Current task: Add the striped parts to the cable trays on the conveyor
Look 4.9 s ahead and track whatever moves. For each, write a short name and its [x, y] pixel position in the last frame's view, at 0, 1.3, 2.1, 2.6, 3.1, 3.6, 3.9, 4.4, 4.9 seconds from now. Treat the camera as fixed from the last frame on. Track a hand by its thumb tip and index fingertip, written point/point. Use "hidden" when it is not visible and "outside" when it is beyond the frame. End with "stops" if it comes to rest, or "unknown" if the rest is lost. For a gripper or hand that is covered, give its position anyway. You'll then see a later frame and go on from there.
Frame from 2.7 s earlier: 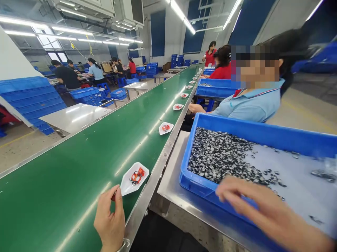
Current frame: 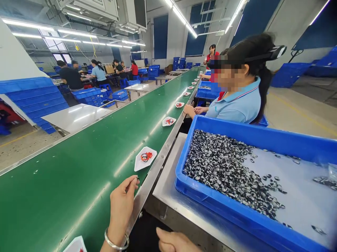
small black-and-white striped part: [137, 182] hidden [120, 193] [102, 222] [102, 222] hidden hidden hidden hidden
small black-and-white striped part: hidden hidden hidden hidden hidden [151, 179] [145, 157] [135, 165] [135, 165]
left hand: [136, 179]/[137, 178] [159, 229]/[163, 222] [114, 199]/[113, 200] [155, 225]/[159, 220] [134, 240]/[137, 231] [145, 179]/[144, 177] [139, 159]/[140, 161] unknown
right hand: [155, 227]/[173, 250] [151, 208]/[150, 217] [151, 198]/[158, 211] [152, 199]/[157, 212] [151, 201]/[159, 214] [151, 195]/[157, 212] [156, 193]/[156, 211] [153, 191]/[155, 200] [153, 193]/[154, 191]

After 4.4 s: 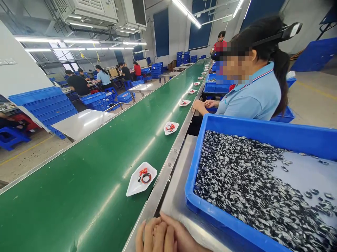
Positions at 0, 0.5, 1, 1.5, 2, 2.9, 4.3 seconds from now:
right hand: [157, 213]/[160, 225] [158, 216]/[159, 213] [161, 206]/[170, 221] [163, 206]/[173, 218] [162, 198]/[170, 217] [162, 196]/[161, 201] [163, 196]/[169, 212]

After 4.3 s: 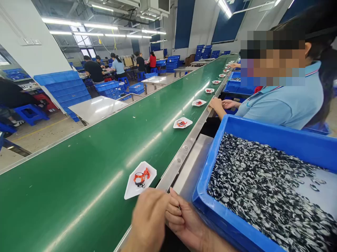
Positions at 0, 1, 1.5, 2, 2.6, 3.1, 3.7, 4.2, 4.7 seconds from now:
small black-and-white striped part: hidden hidden hidden hidden hidden hidden hidden [155, 141] [171, 130]
left hand: [163, 203]/[169, 197] [164, 135]/[164, 138] [169, 134]/[167, 138] [181, 203]/[182, 200] [178, 211]/[183, 204] [179, 211]/[184, 206] [179, 209]/[184, 203] [157, 137]/[157, 138] [173, 129]/[168, 130]
right hand: [172, 189]/[176, 206] [177, 186]/[176, 204] [178, 185]/[174, 202] [174, 185]/[173, 198] [173, 188]/[170, 188] [171, 187]/[170, 188] [172, 187]/[170, 192] [174, 188]/[171, 199] [176, 185]/[169, 197]

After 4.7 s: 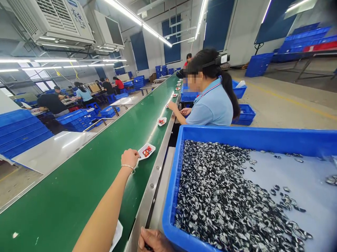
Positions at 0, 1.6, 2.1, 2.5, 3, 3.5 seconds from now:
left hand: [140, 154]/[137, 156] outside/[155, 248] outside/[155, 246] outside/[158, 244] outside [133, 232]/[139, 225]
right hand: [145, 227]/[141, 247] [147, 234]/[146, 234] [140, 238]/[142, 231] [141, 236]/[141, 239] [143, 233]/[144, 242] [141, 235]/[141, 247]

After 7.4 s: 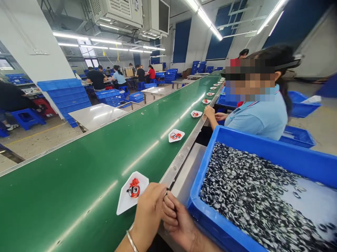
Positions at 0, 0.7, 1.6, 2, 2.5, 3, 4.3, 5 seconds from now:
small black-and-white striped part: [166, 191] [169, 141] hidden hidden hidden hidden hidden hidden
left hand: [162, 192]/[169, 188] [170, 141]/[168, 144] [171, 211]/[174, 203] [169, 209]/[172, 202] [173, 211]/[177, 205] [176, 215]/[180, 206] [168, 208]/[174, 203] [171, 143]/[168, 146]
right hand: [168, 193]/[171, 207] [174, 190]/[170, 207] [168, 189]/[165, 193] [166, 192]/[162, 193] [170, 195]/[163, 192] [165, 194]/[162, 199] [166, 195]/[165, 205] [170, 191]/[165, 199]

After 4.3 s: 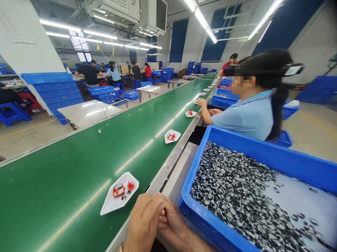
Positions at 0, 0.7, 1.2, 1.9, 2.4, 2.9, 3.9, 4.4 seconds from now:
small black-and-white striped part: hidden [166, 142] [166, 146] [157, 153] [153, 159] stops
left hand: [160, 207]/[167, 201] [165, 142]/[162, 145] [164, 158]/[161, 164] [151, 155]/[156, 157] [144, 162]/[149, 162] [162, 195]/[166, 187] [165, 208]/[165, 196] [167, 208]/[169, 206]
right hand: [159, 193]/[158, 204] [163, 190]/[158, 197] [163, 190]/[158, 195] [161, 189]/[156, 196] [161, 191]/[156, 197] [164, 186]/[158, 191] [158, 194]/[157, 191] unknown

